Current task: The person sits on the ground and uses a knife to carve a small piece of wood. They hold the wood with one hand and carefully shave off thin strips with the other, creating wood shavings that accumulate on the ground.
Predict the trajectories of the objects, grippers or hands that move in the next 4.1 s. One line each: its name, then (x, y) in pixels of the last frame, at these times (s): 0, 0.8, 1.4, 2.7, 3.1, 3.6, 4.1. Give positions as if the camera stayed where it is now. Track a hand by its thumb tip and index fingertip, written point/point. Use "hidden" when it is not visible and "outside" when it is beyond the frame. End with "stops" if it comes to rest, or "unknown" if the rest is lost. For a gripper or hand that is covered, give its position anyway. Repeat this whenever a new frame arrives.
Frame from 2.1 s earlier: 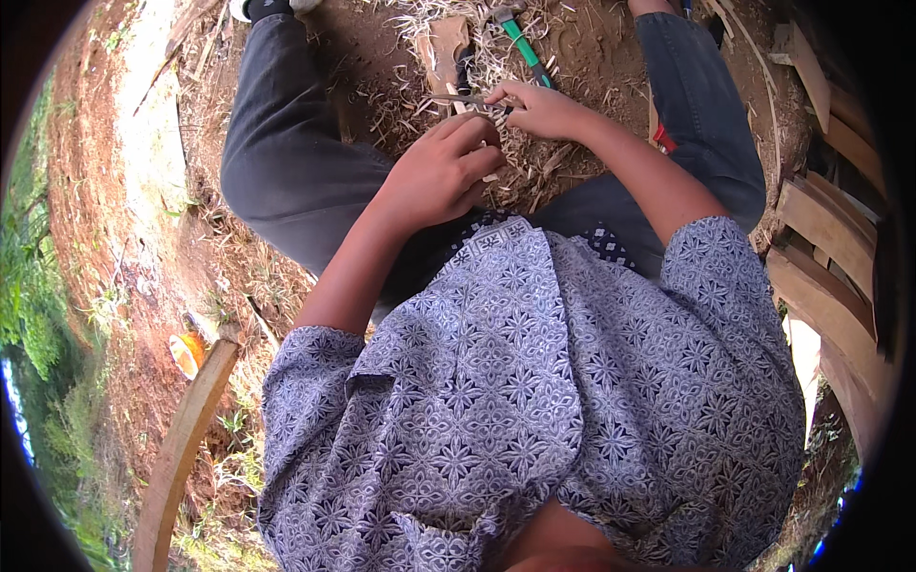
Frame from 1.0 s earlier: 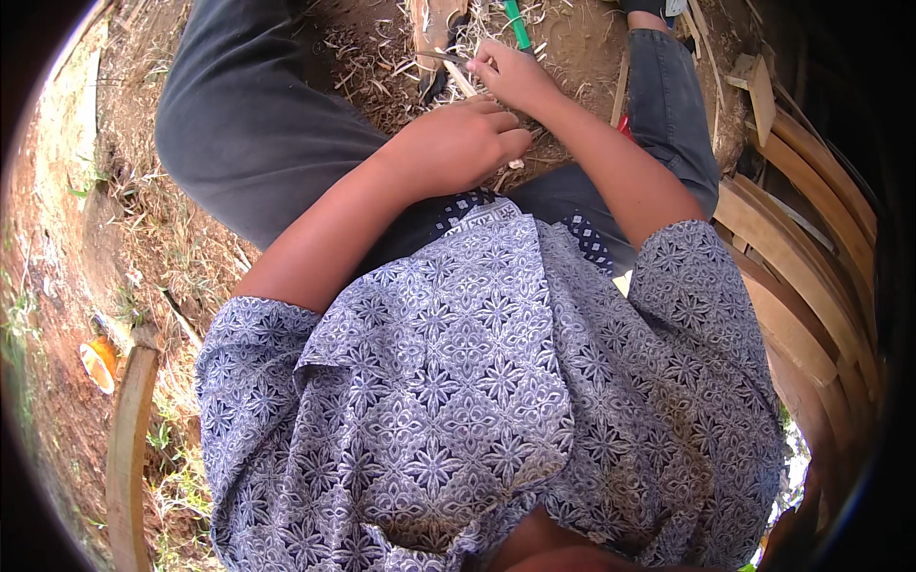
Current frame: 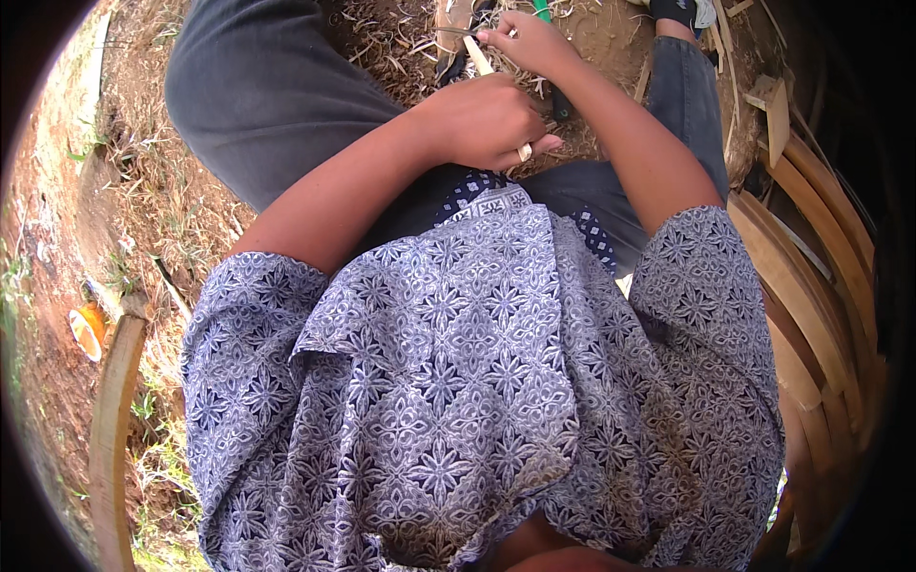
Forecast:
small pale wooden stick: (488, 76) (490, 81) (486, 82) (398, 6) outside outside (401, 9)
carving knife with curved blade: (475, 33) (498, 58) (501, 38) (416, 20) (398, 12) (396, 30) (410, 25)
left hand: (548, 148)/(507, 140) (545, 149)/(505, 141) (533, 76)/(511, 75) outside outside outside outside/(383, 2)
right hand: (481, 39)/(509, 41) (505, 62)/(533, 66) (480, 48)/(498, 54) (409, 42)/(406, 13) (401, 36)/(397, 9) (405, 41)/(397, 16) (412, 37)/(406, 19)

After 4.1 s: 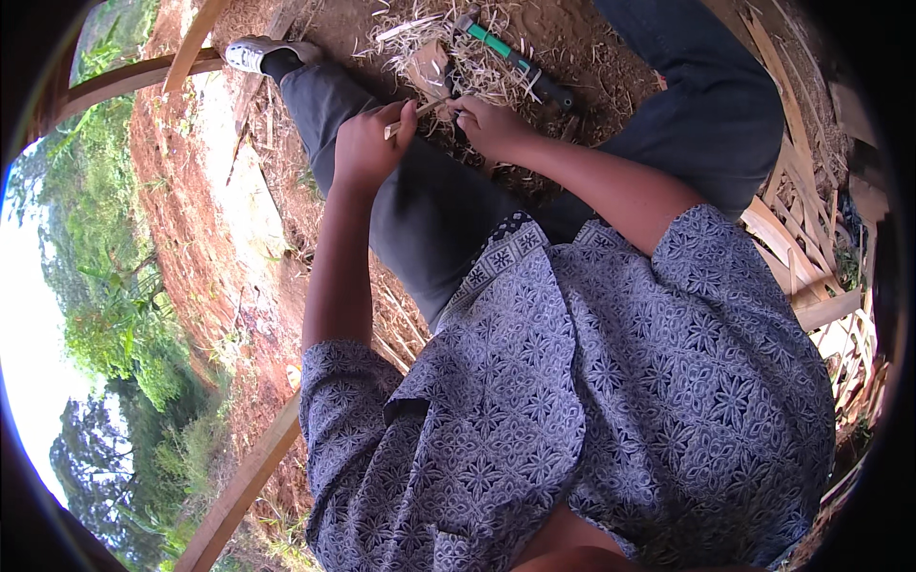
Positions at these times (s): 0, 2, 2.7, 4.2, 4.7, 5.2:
small pale wooden stick: (418, 114) (432, 119) (420, 110) (417, 121) (413, 105) (382, 96)
carving knife with curved blade: (454, 107) (475, 100) (465, 105) (448, 111) (450, 99) (461, 82)
left hand: (413, 103)/(405, 115) (429, 118)/(415, 131) (400, 101)/(403, 122) (415, 107)/(409, 117) (405, 99)/(399, 105) (370, 74)/(365, 85)
right hand: (460, 118)/(449, 103) (481, 113)/(470, 102) (459, 124)/(448, 109) (478, 125)/(469, 110) (462, 113)/(458, 102) (468, 89)/(466, 79)

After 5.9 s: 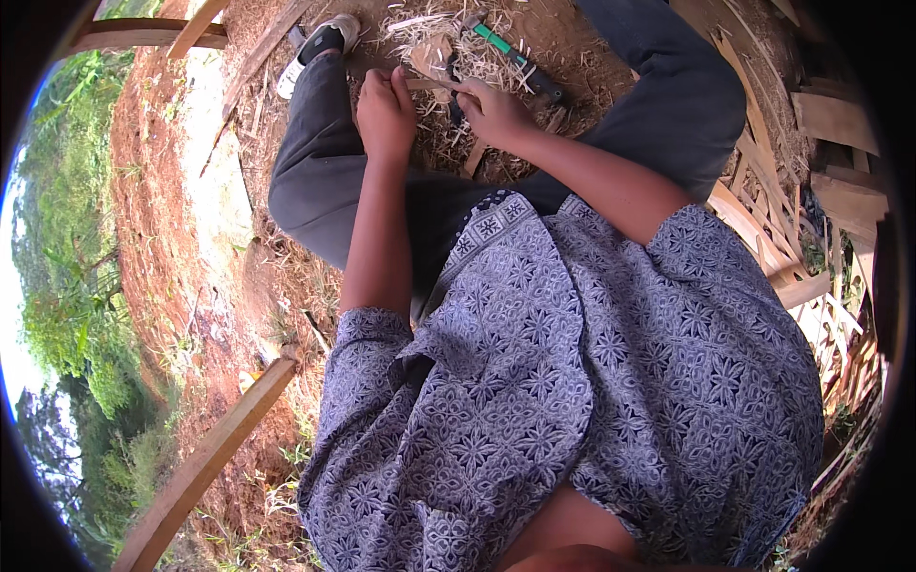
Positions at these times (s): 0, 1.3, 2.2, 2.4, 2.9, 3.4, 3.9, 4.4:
small pale wooden stick: (417, 84) (426, 95) (423, 99) (432, 94) (406, 97) stops
carving knife with curved blade: (457, 84) (475, 106) (454, 105) (470, 94) (480, 95) (449, 101) (470, 103) (466, 103)
left hand: (401, 70)/(393, 82) (410, 86)/(409, 95) (411, 78)/(403, 94) (412, 84)/(403, 99) (394, 78)/(376, 103) (389, 74)/(374, 110) (378, 77)/(374, 108) (381, 95)/(381, 119)

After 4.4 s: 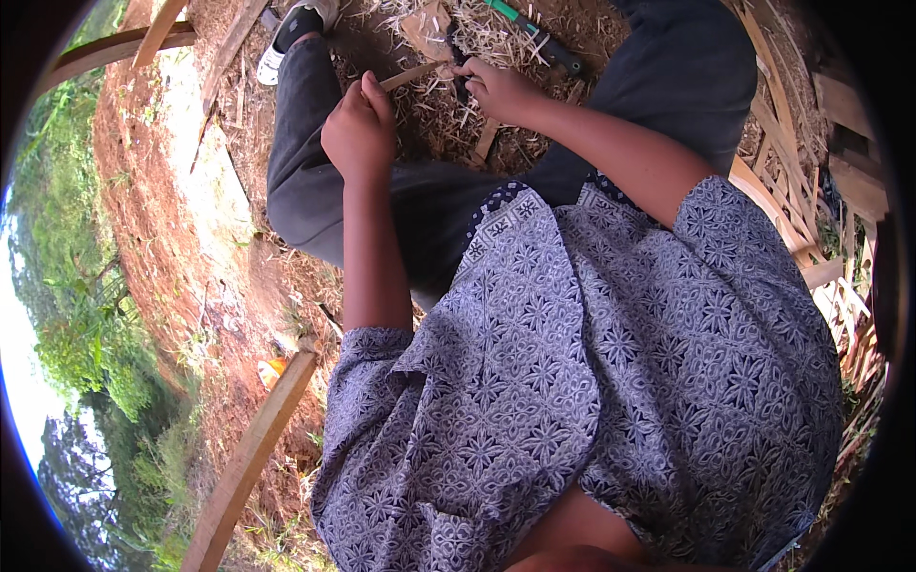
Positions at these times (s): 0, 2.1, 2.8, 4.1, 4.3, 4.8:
small pale wooden stick: (398, 80) (494, 63) (484, 80) (473, 118) (483, 118) (500, 125)
carving knife with curved blade: (459, 71) (482, 35) (463, 52) (504, 74) (503, 79) (508, 87)
right hand: (460, 84)/(452, 72) (490, 73)/(490, 58) (484, 91)/(480, 74) (523, 89)/(503, 69) (521, 91)/(502, 77) (514, 86)/(516, 77)

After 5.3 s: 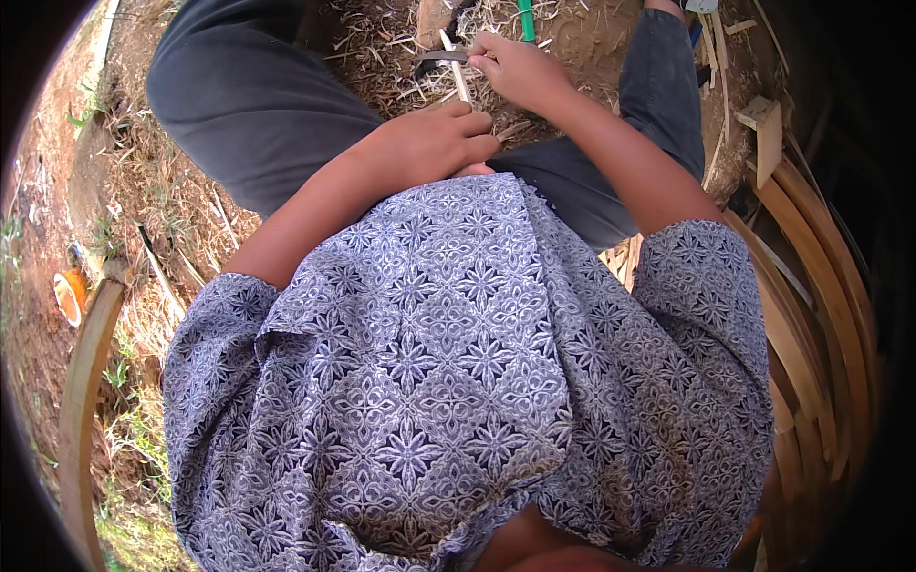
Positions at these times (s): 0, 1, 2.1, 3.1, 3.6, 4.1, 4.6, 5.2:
carving knife with curved blade: (464, 56) (471, 54) (462, 52) (470, 58) (442, 36) (456, 54) (445, 50) (444, 37)
left hand: (492, 178)/(480, 152) (496, 168)/(476, 141) (492, 166)/(467, 133) (490, 178)/(477, 152) stops
right hand: (475, 57)/(483, 53) (473, 61)/(496, 57) (466, 58)/(488, 62) (473, 65)/(497, 65) (452, 41)/(469, 45) (462, 58)/(485, 59) (454, 51)/(470, 54) (450, 39)/(461, 45)

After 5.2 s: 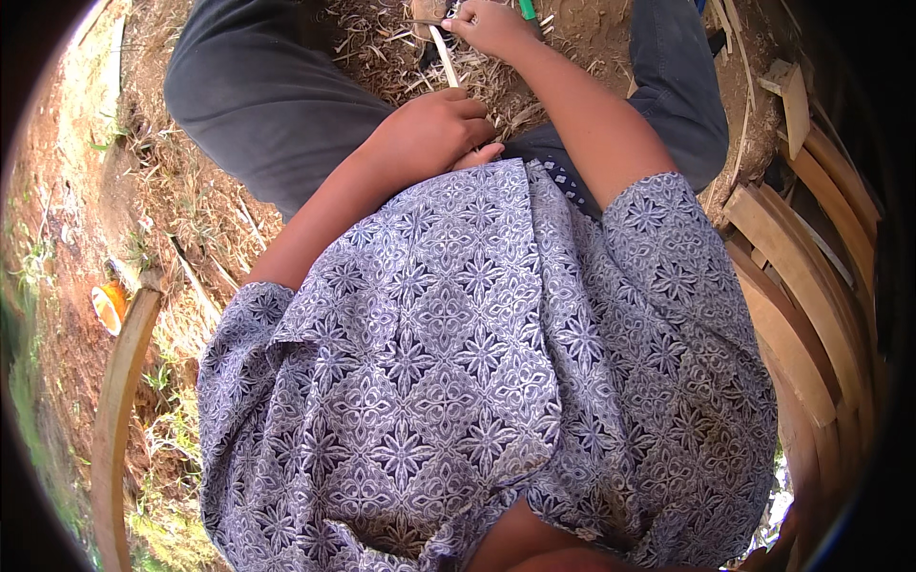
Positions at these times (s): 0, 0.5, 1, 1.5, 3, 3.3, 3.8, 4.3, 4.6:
small pale wooden stick: (449, 73) (451, 74) (451, 74) (448, 77) (436, 72) (439, 72) (422, 89) (409, 84) (409, 86)
carving knife with curved blade: (442, 23) (455, 36) (448, 33) (450, 42) (441, 44) (443, 25) (442, 46) (412, 44) (410, 38)
left hand: (500, 153)/(484, 134) (494, 160)/(490, 135) (500, 159)/(483, 140) (489, 145)/(488, 128) (476, 114)/(470, 108) (476, 114)/(474, 104) (432, 58)/(427, 74) (422, 64)/(423, 71) (421, 64)/(424, 71)
right hand: (449, 24)/(462, 28) (462, 42)/(486, 41) (451, 39)/(477, 39) (452, 46)/(475, 47) (448, 45)/(462, 45) (452, 32)/(467, 34) (444, 46)/(451, 49) (412, 46)/(430, 45) (414, 38)/(427, 36)

